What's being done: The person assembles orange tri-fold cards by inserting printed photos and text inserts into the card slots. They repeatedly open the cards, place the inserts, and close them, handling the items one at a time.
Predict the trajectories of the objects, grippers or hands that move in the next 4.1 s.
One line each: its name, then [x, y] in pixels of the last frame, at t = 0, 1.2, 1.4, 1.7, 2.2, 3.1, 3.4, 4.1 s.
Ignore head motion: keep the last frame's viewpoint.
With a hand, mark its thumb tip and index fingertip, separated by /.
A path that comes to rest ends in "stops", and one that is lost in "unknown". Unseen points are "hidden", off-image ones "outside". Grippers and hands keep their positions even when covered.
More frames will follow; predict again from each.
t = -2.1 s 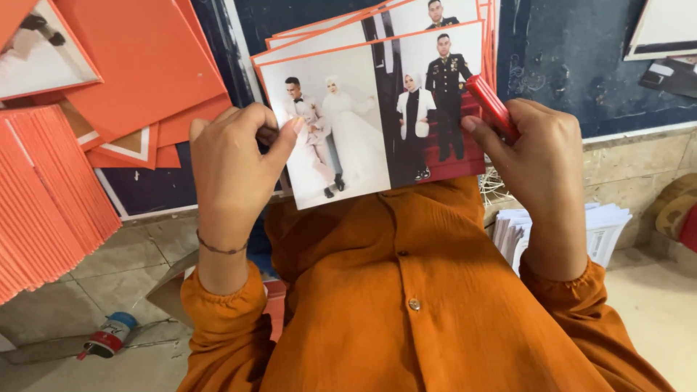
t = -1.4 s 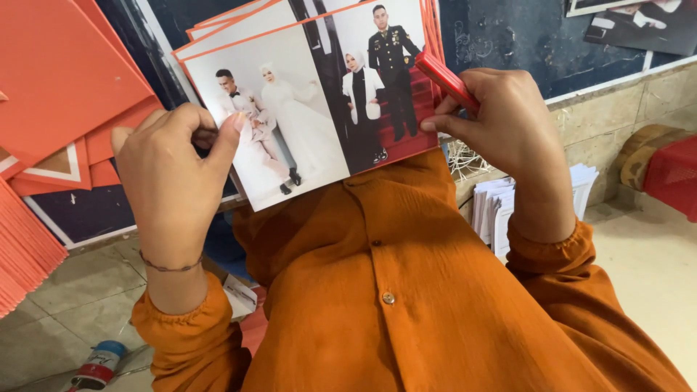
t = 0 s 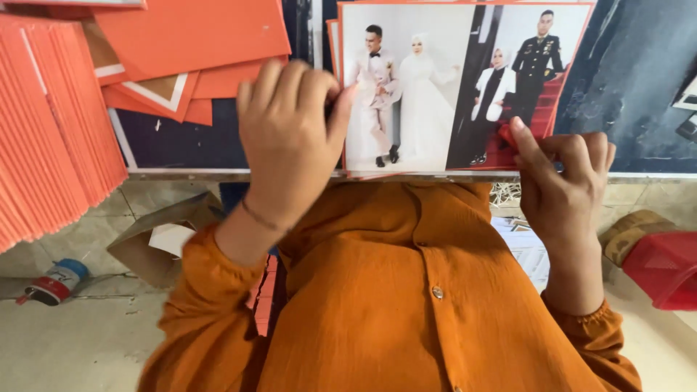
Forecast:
red utility knife: [510, 135] [481, 69] [477, 69] [498, 113] [531, 182] [582, 169] [595, 157] [572, 184]
tri-fold wedding photo insert: [460, 87] [468, 86] [474, 101] [515, 107] [522, 98] [557, 69] [553, 55] [454, 105]
orange-bordered cardboard cover: [457, 87] [457, 87] [457, 87] [457, 87] [457, 87] [440, 102] [436, 100] [437, 92]
left hand: [358, 88]/[327, 101] [381, 145]/[348, 183] [419, 171]/[380, 208] [527, 219]/[480, 225] [522, 260]/[489, 204] [496, 162]/[497, 52] [496, 153]/[488, 51] [510, 157]/[492, 67]
right hand: [523, 142]/[512, 125] [497, 89]/[491, 53] [492, 87]/[490, 49] [514, 74]/[524, 36] [473, 189]/[544, 144] [536, 159]/[553, 183] [548, 139]/[566, 169] [521, 185]/[548, 144]

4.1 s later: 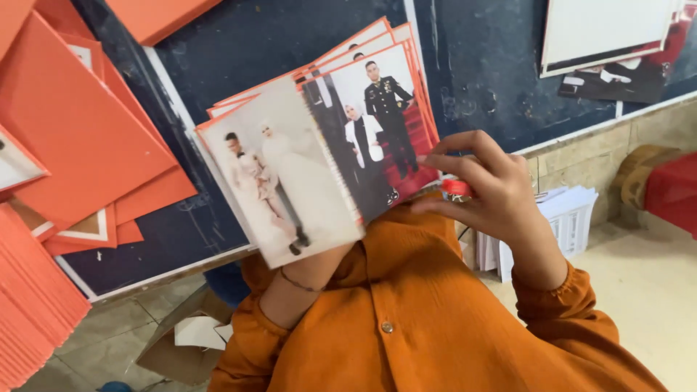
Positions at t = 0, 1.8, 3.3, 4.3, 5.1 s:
red utility knife: [456, 189] [533, 244] [426, 128] stops
tri-fold wedding photo insert: [327, 158] [324, 203] [329, 143] [327, 137] [331, 137]
left hand: [410, 178]/[353, 113] [205, 269]/[199, 229] [242, 172]/[232, 179] [234, 154]/[231, 173] [230, 149]/[228, 170]
right hand: [415, 205]/[422, 161] [481, 254]/[446, 187] [412, 100]/[406, 67] [415, 93]/[402, 62] [419, 95]/[406, 64]

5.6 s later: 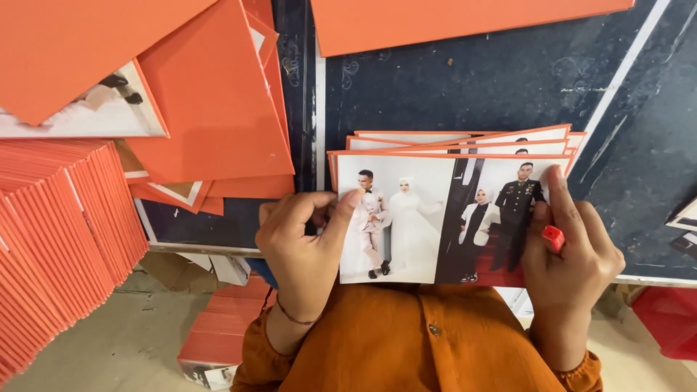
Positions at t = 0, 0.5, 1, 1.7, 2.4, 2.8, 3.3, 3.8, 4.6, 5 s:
red utility knife: [553, 238] [542, 232] [607, 262] [576, 274] [531, 286] [479, 252] [407, 205] [326, 153] [503, 292] [461, 271]
tri-fold wedding photo insert: [444, 220] [477, 239] [471, 270] [473, 303] [438, 340] [456, 322] [455, 300] [413, 325] outside [442, 370]
left hand: [359, 194]/[339, 211] [362, 191]/[337, 205] [358, 186]/[331, 213] [351, 179]/[321, 207] [363, 218]/[324, 208] [356, 213]/[319, 206] [353, 196]/[322, 215] [354, 268]/[318, 261] [398, 296]/[359, 241] [339, 267]/[313, 252]
right hand: [557, 203]/[557, 173] [544, 207]/[555, 176] [549, 229]/[589, 188] [513, 252]/[522, 259] [532, 255]/[504, 252] [540, 247]/[543, 228] [526, 181]/[515, 151] [368, 164]/[330, 153] [457, 295]/[528, 269] [602, 285]/[662, 314]

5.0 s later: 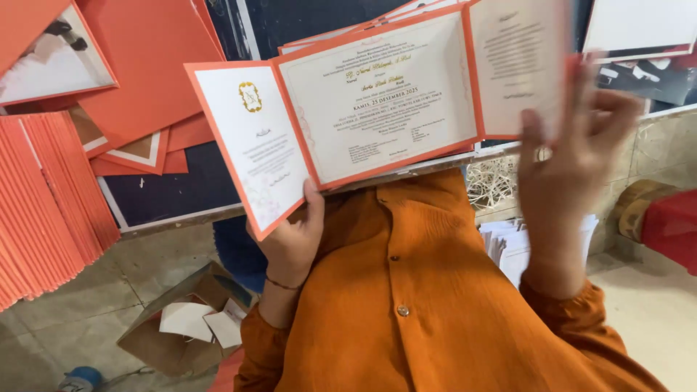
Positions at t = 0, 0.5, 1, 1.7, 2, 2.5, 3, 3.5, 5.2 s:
red utility knife: [411, 127] [360, 121] [311, 116] [561, 112] [477, 167] [618, 54] [545, 93] [464, 136] outside
tri-fold wedding photo insert: [379, 100] [368, 100] [390, 83] [410, 81] [554, 111] [554, 111] [554, 111] [554, 111] hidden
orange-bordered cardboard cover: hidden hidden hidden outside outside [372, 9] [396, 69] [264, 44] [379, 104]
tri-fold wedding photo insert: [640, 22] [640, 22] [640, 22] [640, 22] [640, 22] [667, 3] [626, 21] [543, 34] [370, 21]
left hand: [309, 184]/[277, 171] [312, 182]/[276, 162] [310, 180]/[273, 163] outside outside outside [404, 108]/[329, 14] [183, 39]/[147, 43] [253, 107]/[241, 72]
right hand: [540, 107]/[576, 67] [313, 108]/[291, 68] [360, 129]/[334, 100] [523, 131]/[506, 126] [483, 178]/[453, 157] [603, 52]/[614, 31] [582, 44]/[575, 59] [455, 118]/[459, 105] outside

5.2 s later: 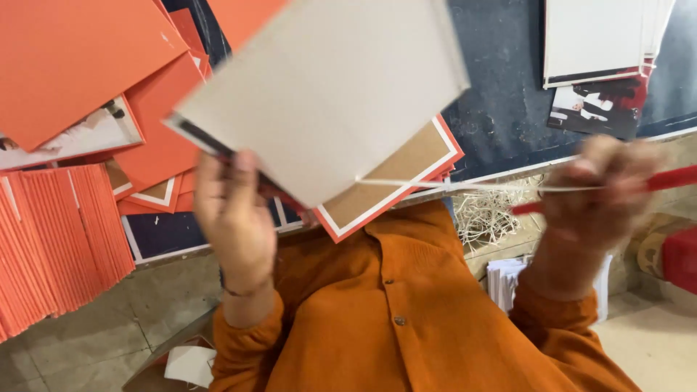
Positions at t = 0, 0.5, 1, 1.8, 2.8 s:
red utility knife: [610, 191] [644, 217] [660, 229] [483, 194] [529, 141]
tri-fold wedding photo insert: [332, 93] [256, 226] [247, 186] [339, 232] [370, 103]
left hand: [246, 157]/[239, 131] [212, 138]/[212, 135] [129, 268]/[102, 201] [413, 149]/[435, 87] [292, 174]/[277, 204]

